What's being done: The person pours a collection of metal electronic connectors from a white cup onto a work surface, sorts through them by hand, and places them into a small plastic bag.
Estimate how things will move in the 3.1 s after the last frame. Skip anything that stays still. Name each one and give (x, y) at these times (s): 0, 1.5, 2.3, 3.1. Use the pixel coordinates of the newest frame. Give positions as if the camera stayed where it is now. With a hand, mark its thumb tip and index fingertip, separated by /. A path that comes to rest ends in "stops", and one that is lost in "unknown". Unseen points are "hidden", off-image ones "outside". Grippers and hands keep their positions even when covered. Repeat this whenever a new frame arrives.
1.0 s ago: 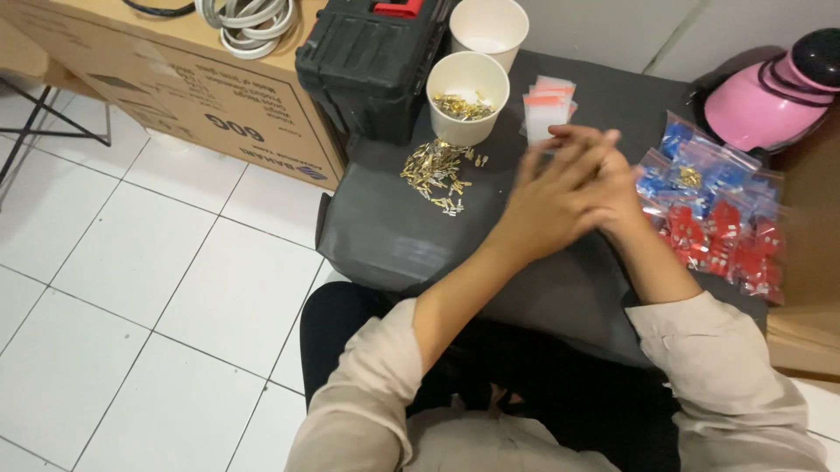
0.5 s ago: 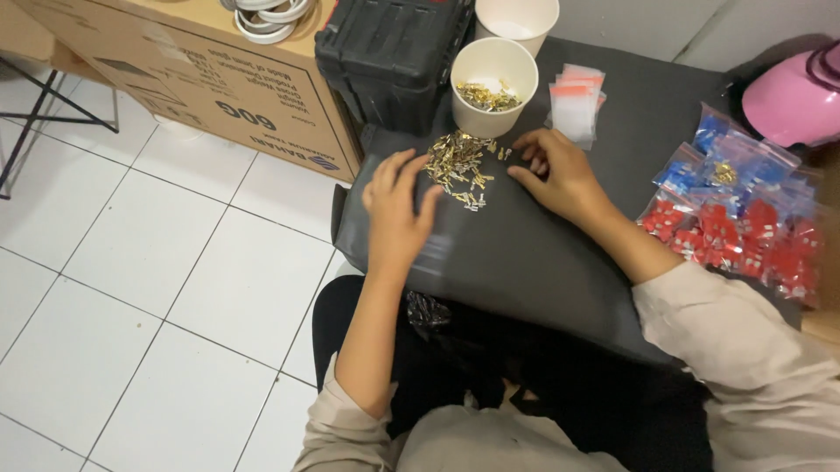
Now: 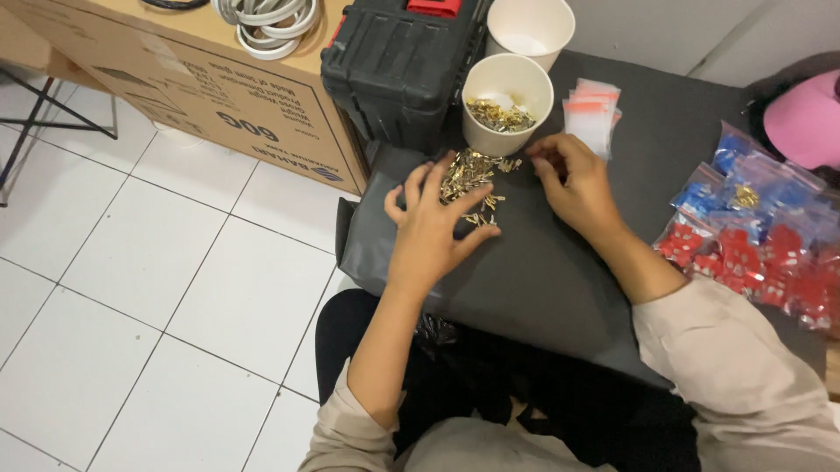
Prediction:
left hand: (498, 234)/(490, 190) (453, 194)/(459, 175) (421, 205)/(444, 170) (426, 188)/(443, 172)
right hand: (535, 159)/(530, 151) (512, 183)/(513, 179) (500, 207)/(493, 206) (507, 209)/(499, 209)

